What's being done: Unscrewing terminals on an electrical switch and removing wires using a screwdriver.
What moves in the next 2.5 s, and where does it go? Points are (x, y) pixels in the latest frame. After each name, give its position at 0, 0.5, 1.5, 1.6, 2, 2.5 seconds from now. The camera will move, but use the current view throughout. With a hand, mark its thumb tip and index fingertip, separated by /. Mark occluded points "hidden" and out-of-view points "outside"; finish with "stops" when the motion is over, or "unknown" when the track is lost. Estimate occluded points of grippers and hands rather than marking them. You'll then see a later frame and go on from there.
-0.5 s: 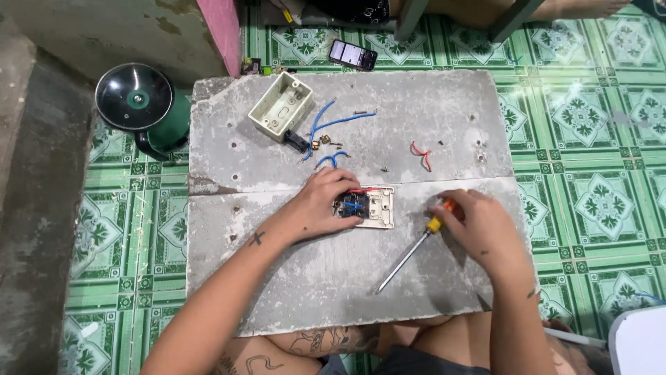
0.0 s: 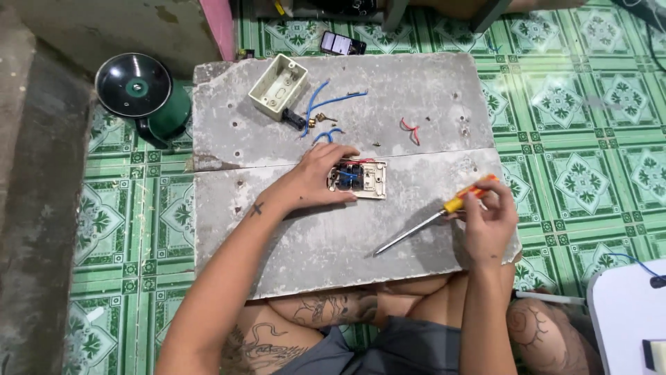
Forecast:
yellow and red screwdriver: (445, 210) (489, 236) (434, 205) (428, 205) (423, 198) (432, 201)
white electrical switch with wires: (358, 178) (356, 178) (359, 209) stops
left hand: (352, 201)/(355, 153) (352, 202)/(348, 150) (348, 225)/(357, 194) stops
right hand: (470, 193)/(480, 186) (526, 229)/(537, 224) (459, 207)/(543, 195) (452, 208)/(533, 194) (450, 202)/(525, 186) (462, 201)/(540, 189)

